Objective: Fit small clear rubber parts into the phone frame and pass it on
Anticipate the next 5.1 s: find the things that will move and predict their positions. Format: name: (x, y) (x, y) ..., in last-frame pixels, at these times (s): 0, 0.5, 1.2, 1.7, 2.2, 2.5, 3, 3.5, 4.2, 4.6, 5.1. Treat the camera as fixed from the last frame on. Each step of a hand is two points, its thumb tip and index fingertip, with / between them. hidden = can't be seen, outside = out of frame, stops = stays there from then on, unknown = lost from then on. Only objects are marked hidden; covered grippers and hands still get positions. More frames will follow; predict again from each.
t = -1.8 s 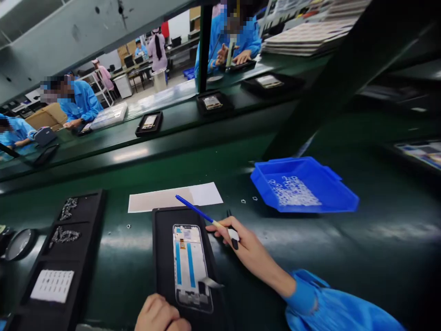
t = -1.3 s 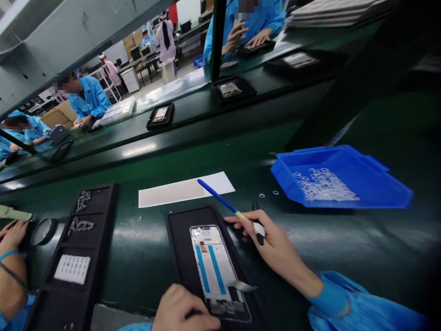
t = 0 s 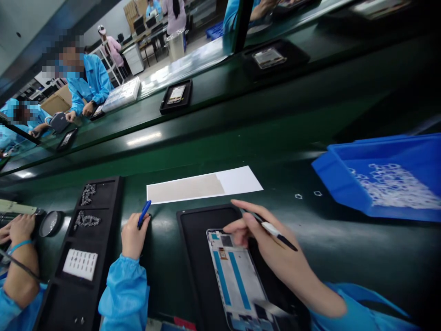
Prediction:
blue pen-shaped tool with cream tip: (143, 215) (141, 219) (144, 216) (189, 238) (203, 266) (180, 257) (169, 250) (173, 228) (172, 231) (166, 221) (169, 226)
black tweezers with white tape: (270, 229) (201, 228) (202, 225) (229, 252) (239, 239) (242, 236) (236, 252) (245, 242) (250, 243) (266, 241) (268, 248)
left hand: (147, 218)/(147, 216) (151, 219)/(150, 219) (146, 218)/(146, 215) (196, 237)/(199, 237) (197, 239)/(205, 241) (188, 240)/(193, 230) (181, 248)/(194, 250) (187, 228)/(188, 226) (188, 230)/(183, 228) (177, 221)/(173, 217) (183, 225)/(175, 220)
right hand: (244, 210)/(229, 202) (188, 231)/(178, 214) (182, 229)/(180, 212) (210, 239)/(199, 227) (212, 238)/(207, 224) (213, 236)/(213, 221) (211, 240)/(208, 232) (216, 232)/(216, 220) (232, 229)/(223, 214) (240, 227)/(224, 219) (234, 232)/(232, 233)

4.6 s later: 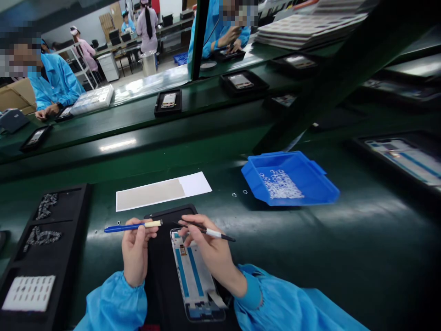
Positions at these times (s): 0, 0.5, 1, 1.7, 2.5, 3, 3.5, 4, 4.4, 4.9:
right hand: (191, 223)/(181, 218) (187, 228)/(187, 229) stops

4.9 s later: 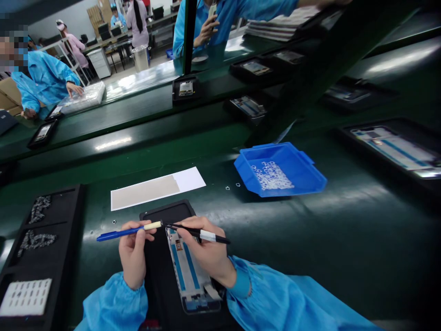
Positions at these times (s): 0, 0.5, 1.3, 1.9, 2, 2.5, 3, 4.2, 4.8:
blue pen-shaped tool with cream tip: (130, 232) (130, 232) (131, 228) (129, 225) (129, 224) (163, 223) (172, 223) (138, 221) (184, 250)
black tweezers with white tape: (203, 234) (203, 235) (208, 222) (326, 175) (334, 175) (204, 219) (204, 224) (228, 222) (211, 222)
left hand: (142, 227)/(136, 225) (141, 227)/(137, 225) (141, 227)/(137, 221) (144, 222)/(134, 218) (147, 220)/(137, 216) (174, 223)/(177, 218) (182, 224)/(184, 219) (150, 220)/(153, 223) (173, 240)/(177, 239)
right hand: (180, 227)/(180, 227) (180, 227)/(180, 228) (184, 216)/(184, 220) (287, 170)/(285, 173) (296, 167)/(292, 170) (201, 218)/(189, 213) (206, 223)/(190, 217) (210, 216)/(199, 205) (194, 221)/(196, 224)

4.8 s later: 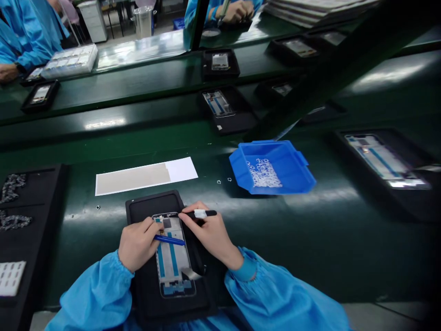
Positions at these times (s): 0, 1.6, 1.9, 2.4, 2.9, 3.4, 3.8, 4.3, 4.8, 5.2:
blue pen-shaped tool with cream tip: (167, 239) (140, 305) (94, 274) (84, 179) (214, 300) (220, 291) (182, 212) (177, 123) (171, 117) (121, 193)
black tweezers with white tape: (198, 214) (205, 220) (254, 199) (228, 198) (201, 170) (191, 176) (202, 220) (190, 218) (190, 216) (214, 208)
black tray with phone frame: (169, 257) (171, 260) (160, 254) (100, 124) stops
black tray with phone frame: (227, 109) (227, 109) (227, 109) (227, 109) (227, 109) (227, 109) (227, 109) (227, 109) (216, 108) (219, 227)
left hand: (157, 229)/(162, 228) (143, 293)/(133, 257) (113, 259)/(104, 228) (104, 176)/(102, 173) (186, 257)/(217, 242) (186, 251)/(205, 228) (183, 203)/(198, 188) (181, 126)/(173, 130) (175, 123)/(167, 124) (137, 202)/(132, 192)
right hand: (181, 212)/(183, 215) (191, 214)/(184, 211) (237, 189)/(217, 187) (216, 191)/(198, 190) (198, 150)/(188, 156) (191, 160)/(184, 165) (191, 216)/(179, 209) (193, 220)/(174, 214) (189, 217)/(173, 211) (205, 203)/(199, 194)

